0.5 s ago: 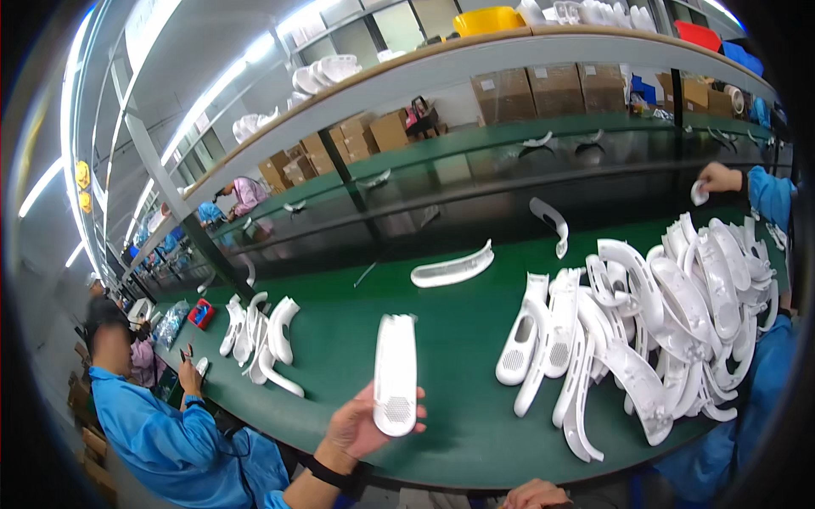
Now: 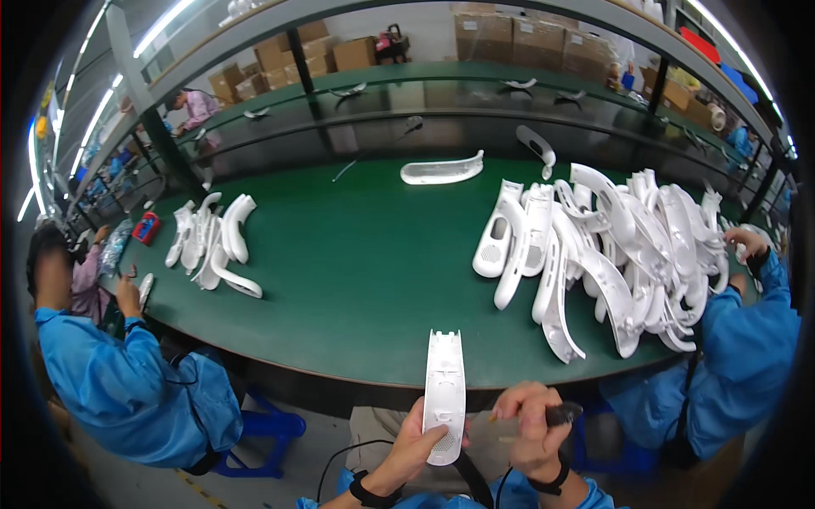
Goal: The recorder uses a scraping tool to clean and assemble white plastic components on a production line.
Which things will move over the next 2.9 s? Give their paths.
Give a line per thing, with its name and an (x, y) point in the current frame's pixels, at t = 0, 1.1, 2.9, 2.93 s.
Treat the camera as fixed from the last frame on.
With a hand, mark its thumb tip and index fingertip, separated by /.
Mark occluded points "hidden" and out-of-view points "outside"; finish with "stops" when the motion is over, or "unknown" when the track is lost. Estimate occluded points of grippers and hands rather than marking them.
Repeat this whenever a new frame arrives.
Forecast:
white curved plastic shell: (444, 396) (453, 378) stops
scraping tool with dark handle: (553, 415) (479, 401) (483, 372) (478, 373)
left hand: (446, 422)/(450, 399) (449, 387)/(458, 409) stops
right hand: (528, 407)/(520, 411) (455, 383)/(459, 400) (467, 354)/(463, 375) (462, 353)/(459, 375)

